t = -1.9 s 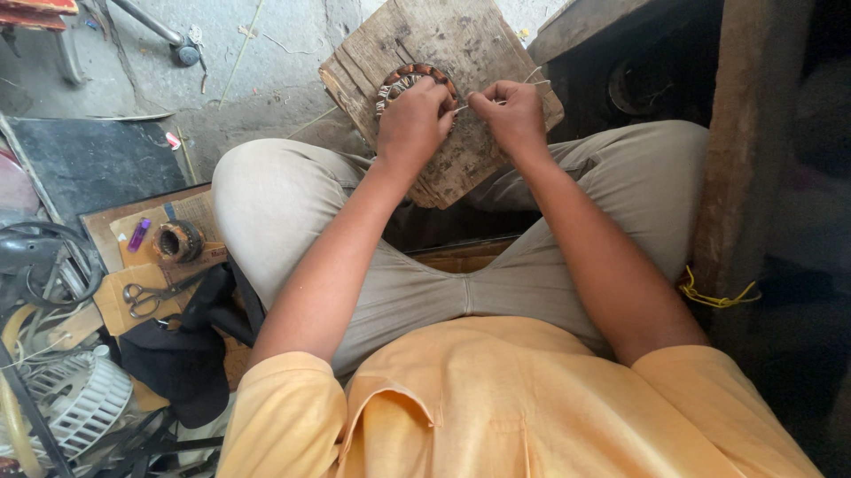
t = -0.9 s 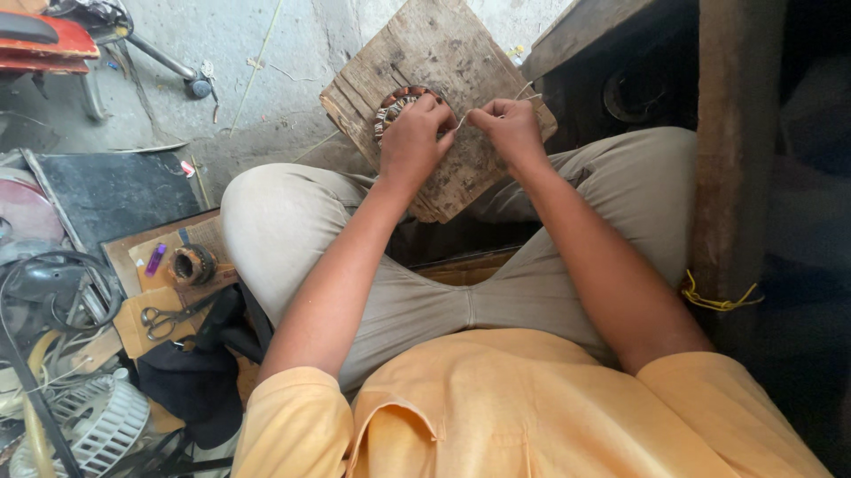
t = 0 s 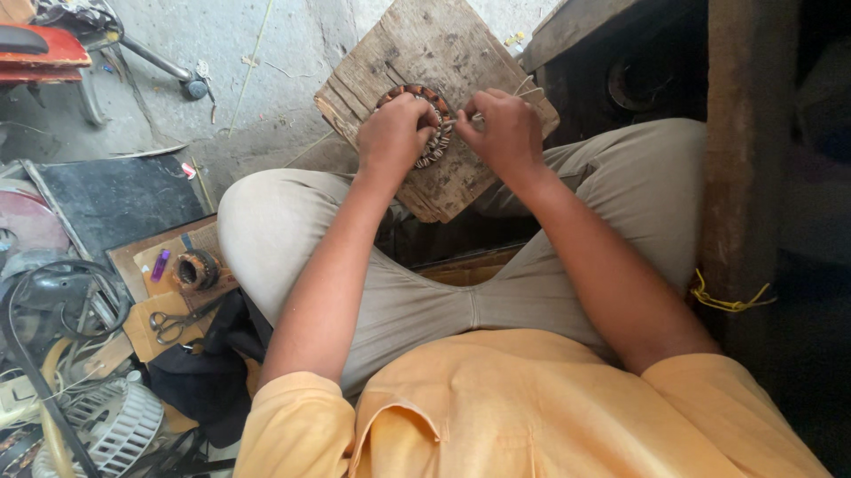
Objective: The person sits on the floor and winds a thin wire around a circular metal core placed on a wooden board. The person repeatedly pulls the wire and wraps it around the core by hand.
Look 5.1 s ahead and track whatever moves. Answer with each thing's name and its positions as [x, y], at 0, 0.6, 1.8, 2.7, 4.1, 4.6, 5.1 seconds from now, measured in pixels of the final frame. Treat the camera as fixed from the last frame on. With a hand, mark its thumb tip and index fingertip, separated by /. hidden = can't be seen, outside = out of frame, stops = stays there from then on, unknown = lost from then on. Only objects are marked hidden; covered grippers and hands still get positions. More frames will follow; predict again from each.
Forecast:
thin white winding wire: [453, 121] [456, 122] [456, 123] [456, 117] hidden [338, 155] [336, 159]
right hand: [459, 113]/[473, 115] [462, 109]/[473, 108] [469, 110]/[485, 113] [460, 111]/[469, 119] [456, 130]/[459, 124] [458, 131]/[465, 117] [462, 124]/[461, 115]

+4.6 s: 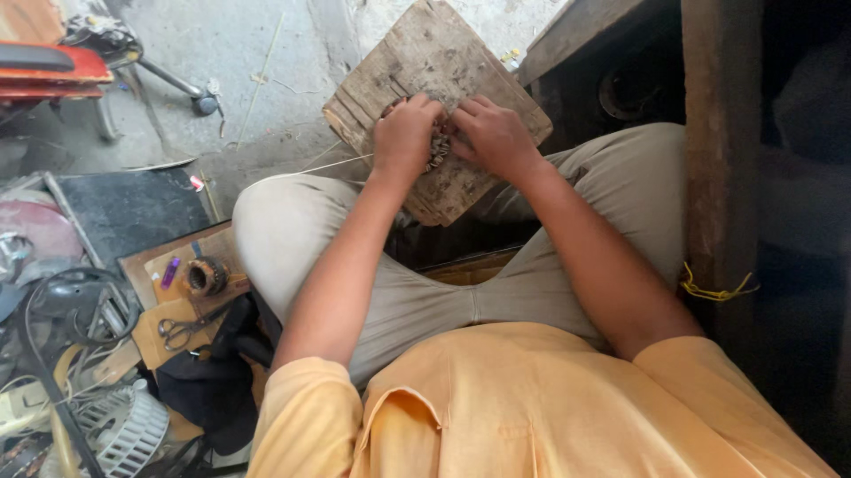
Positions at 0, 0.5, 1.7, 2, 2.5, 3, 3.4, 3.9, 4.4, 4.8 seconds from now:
thin white winding wire: [339, 162] [337, 166] [334, 162] [330, 158] [320, 162] [331, 156] [328, 154] [322, 155] [441, 122] [445, 126]
left hand: [434, 120]/[438, 116] [442, 139]/[439, 126] [427, 133]/[428, 123] [424, 125]/[425, 121] [411, 128]/[413, 121] [437, 134]/[430, 120] [436, 129]/[429, 117] [436, 125]/[428, 113] [440, 128]/[432, 117] [446, 128]/[434, 119]

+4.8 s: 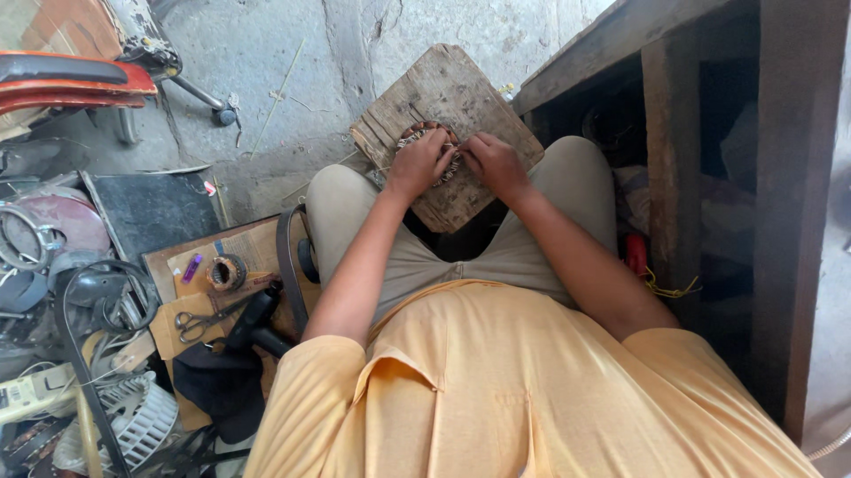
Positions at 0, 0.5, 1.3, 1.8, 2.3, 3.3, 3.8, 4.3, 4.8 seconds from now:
thin white winding wire: [453, 147] [450, 147] [450, 148] [428, 141] [381, 80] [485, 130] [479, 131] [473, 144] [477, 143]
left hand: [453, 149]/[443, 141] [453, 150]/[443, 143] [445, 151]/[434, 154] [428, 141]/[421, 154] [252, 82]/[253, 88] [474, 134]/[474, 131] [465, 168]/[431, 114] [446, 181]/[433, 117] [450, 162]/[450, 151]
right hand: [462, 153]/[465, 149] [460, 152]/[461, 146] [464, 152]/[465, 146] [437, 161]/[434, 139] [535, 81]/[527, 93] [471, 133]/[472, 120] [492, 128]/[495, 126] [490, 138]/[496, 139] [493, 144]/[502, 143]

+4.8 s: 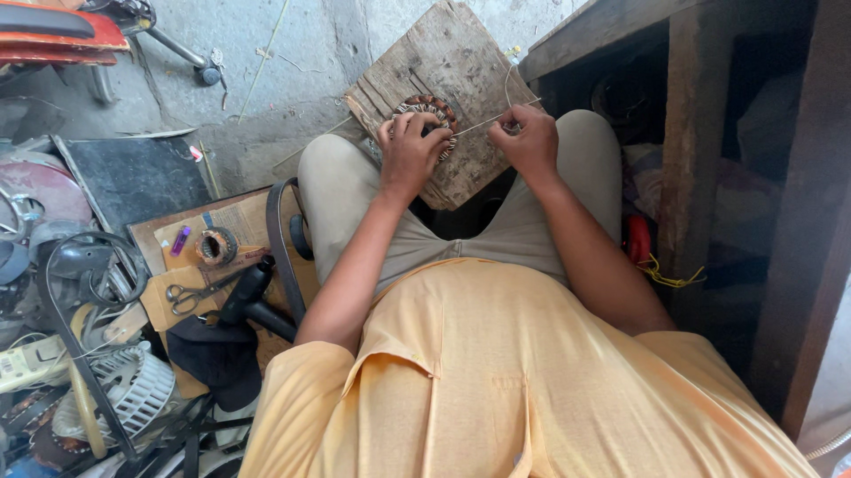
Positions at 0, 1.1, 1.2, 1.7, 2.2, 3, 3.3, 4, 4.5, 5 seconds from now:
thin white winding wire: [477, 125] [467, 130] [466, 130] [466, 131] [461, 132] [461, 132] [458, 134] [460, 133] stops
left hand: [448, 145]/[448, 133] [444, 141]/[443, 134] [444, 140]/[442, 134] [444, 139]/[442, 133] [444, 137]/[442, 126] [447, 140]/[444, 132] [447, 140]/[443, 132] [447, 139]/[443, 133] [460, 130]/[448, 125] [452, 120]/[441, 129]
right hand: [494, 126]/[504, 125] [485, 127]/[480, 118] [482, 127]/[478, 120] [480, 122]/[478, 117] [472, 120]/[471, 115] [473, 119]/[475, 115] [468, 121]/[470, 113] [472, 119]/[474, 114] [477, 118]/[484, 117] [475, 132]/[478, 126]

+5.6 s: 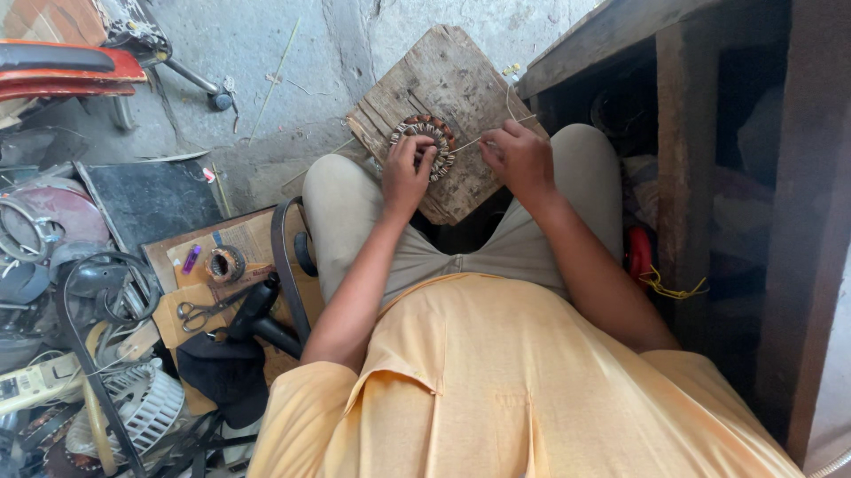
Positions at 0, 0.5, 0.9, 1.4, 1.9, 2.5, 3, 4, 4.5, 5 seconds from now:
thin white winding wire: [467, 145] [470, 142] [470, 144] [469, 144] [472, 143] [473, 141] [470, 143] [462, 149] [349, 167] [255, 225]
left hand: [434, 148]/[429, 143] [441, 151]/[434, 143] [439, 149]/[437, 141] [445, 152]/[446, 142] [446, 151]/[443, 144] [446, 152]/[444, 144] [447, 151]/[444, 144] [441, 142]/[434, 140] [181, 163]/[190, 167] outside/[4, 357]
right hand: [481, 145]/[485, 141] [479, 153]/[482, 150] [485, 142]/[487, 137] [486, 143]/[488, 137] [488, 145]/[486, 146] [488, 146]/[486, 147] [484, 148]/[484, 149] [471, 153]/[475, 147] [493, 142]/[484, 118] [470, 143]/[463, 136]

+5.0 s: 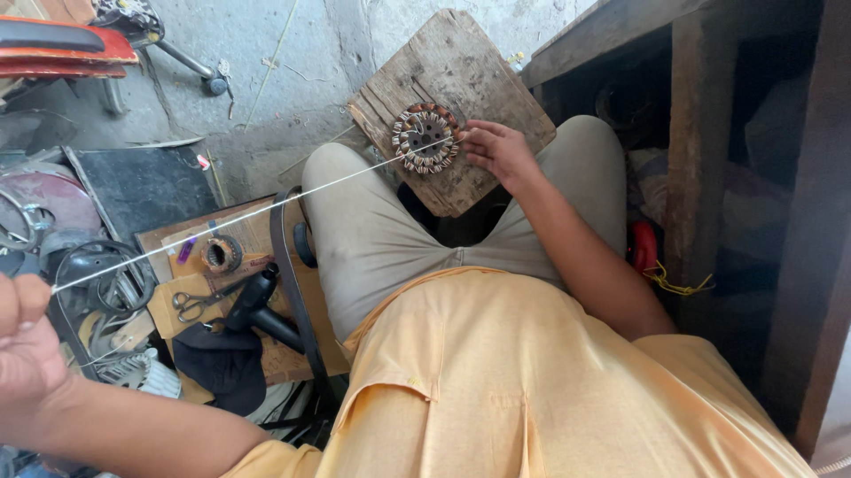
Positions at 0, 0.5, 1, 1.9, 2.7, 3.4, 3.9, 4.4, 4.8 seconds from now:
thin white winding wire: [253, 214] [230, 245] [457, 102] [554, 109] [469, 139] [477, 140] [472, 140] stops
left hand: outside outside [276, 103]/[280, 95] [462, 123]/[466, 120] [457, 122]/[454, 121] [445, 141]/[446, 130] [450, 140]/[452, 130] [451, 137]/[448, 124] [450, 135]/[451, 122]
right hand: [474, 132]/[467, 125] [379, 219]/[359, 184] [567, 87]/[572, 89] [482, 135]/[483, 111] [479, 137]/[480, 127] [493, 127]/[494, 128] [488, 133]/[490, 126] [485, 134]/[487, 127] [482, 144]/[484, 136]

